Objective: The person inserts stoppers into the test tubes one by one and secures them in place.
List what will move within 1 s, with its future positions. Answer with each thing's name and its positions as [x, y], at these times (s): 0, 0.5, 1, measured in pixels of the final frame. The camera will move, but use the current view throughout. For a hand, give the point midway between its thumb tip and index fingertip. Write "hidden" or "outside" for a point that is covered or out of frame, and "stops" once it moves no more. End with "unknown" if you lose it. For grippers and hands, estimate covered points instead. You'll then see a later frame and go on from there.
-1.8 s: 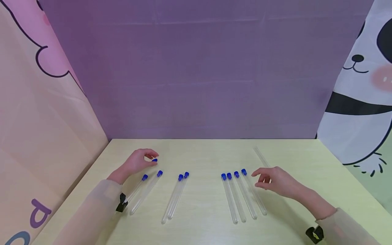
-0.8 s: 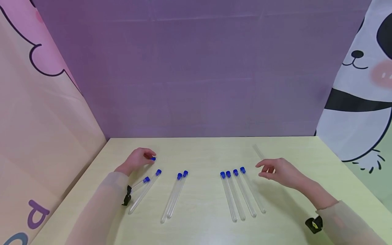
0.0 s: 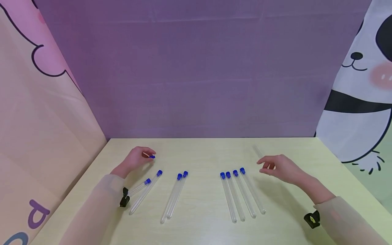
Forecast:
blue stopper: [152, 157] [153, 157] [160, 159]
left hand: [150, 155] [151, 156] [158, 159]
right hand: [252, 167] [253, 163] [252, 159]

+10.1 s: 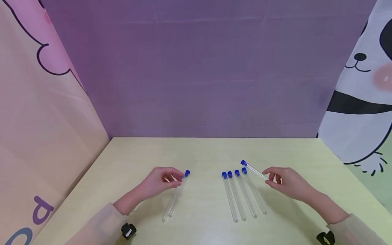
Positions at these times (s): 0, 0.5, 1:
blue stopper: [244, 163] [252, 166] [255, 168]
clear test tube: [261, 175] [267, 178] [268, 183]
left hand: [177, 179] [168, 177] [168, 178]

